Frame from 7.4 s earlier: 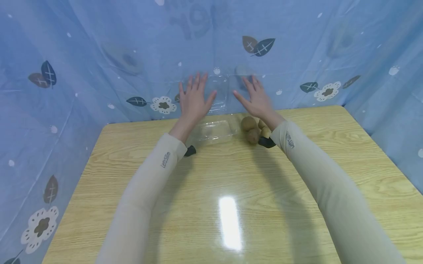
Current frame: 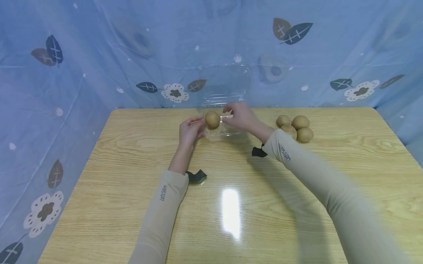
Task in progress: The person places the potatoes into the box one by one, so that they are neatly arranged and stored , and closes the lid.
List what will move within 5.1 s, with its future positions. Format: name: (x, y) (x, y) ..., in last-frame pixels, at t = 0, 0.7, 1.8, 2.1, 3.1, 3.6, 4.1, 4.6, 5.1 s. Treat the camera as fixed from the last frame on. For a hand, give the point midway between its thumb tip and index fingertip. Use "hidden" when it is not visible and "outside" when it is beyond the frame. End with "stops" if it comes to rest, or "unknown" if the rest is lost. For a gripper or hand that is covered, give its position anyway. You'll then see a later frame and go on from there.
small brown potato: (284, 121) (284, 121) (282, 120) (282, 120) (278, 110) (248, 108) (230, 115) (225, 116) (224, 115)
right hand: (224, 116) (267, 110) (282, 117) (281, 118) (276, 109) (246, 108) (228, 115) (223, 116) (222, 115)

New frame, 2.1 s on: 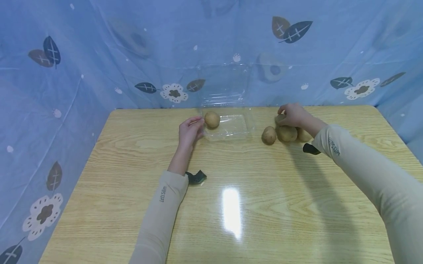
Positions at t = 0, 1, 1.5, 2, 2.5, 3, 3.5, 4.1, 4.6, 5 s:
small brown potato: (282, 120) (278, 109) (248, 108) (229, 114) (224, 116) stops
right hand: (281, 117) (276, 108) (245, 108) (228, 115) (223, 116) (221, 115) (223, 114) (241, 111) (270, 110) (288, 111)

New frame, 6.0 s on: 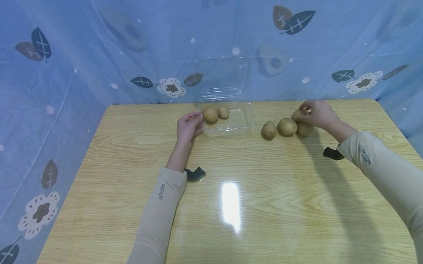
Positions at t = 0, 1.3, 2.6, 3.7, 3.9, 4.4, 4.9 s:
round brown potato: (299, 116) (298, 114) (254, 96) (234, 109) stops
right hand: (301, 113) (298, 111) (252, 96) (232, 110) stops

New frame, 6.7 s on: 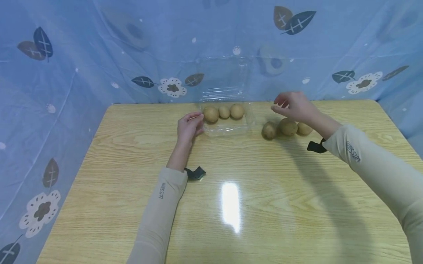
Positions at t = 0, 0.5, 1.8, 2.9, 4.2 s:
oval brown potato: (269, 131) (269, 131) (267, 130) (257, 111) (214, 120)
right hand: (275, 106) (274, 118) (267, 130) (256, 112) (212, 119)

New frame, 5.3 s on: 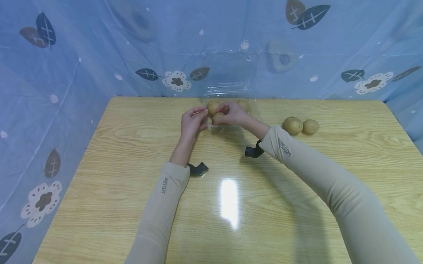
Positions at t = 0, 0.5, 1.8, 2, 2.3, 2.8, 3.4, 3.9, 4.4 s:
right hand: (217, 117) (218, 118) (242, 112) (256, 110) (276, 110) (288, 117) (291, 123) (288, 126) (286, 124)

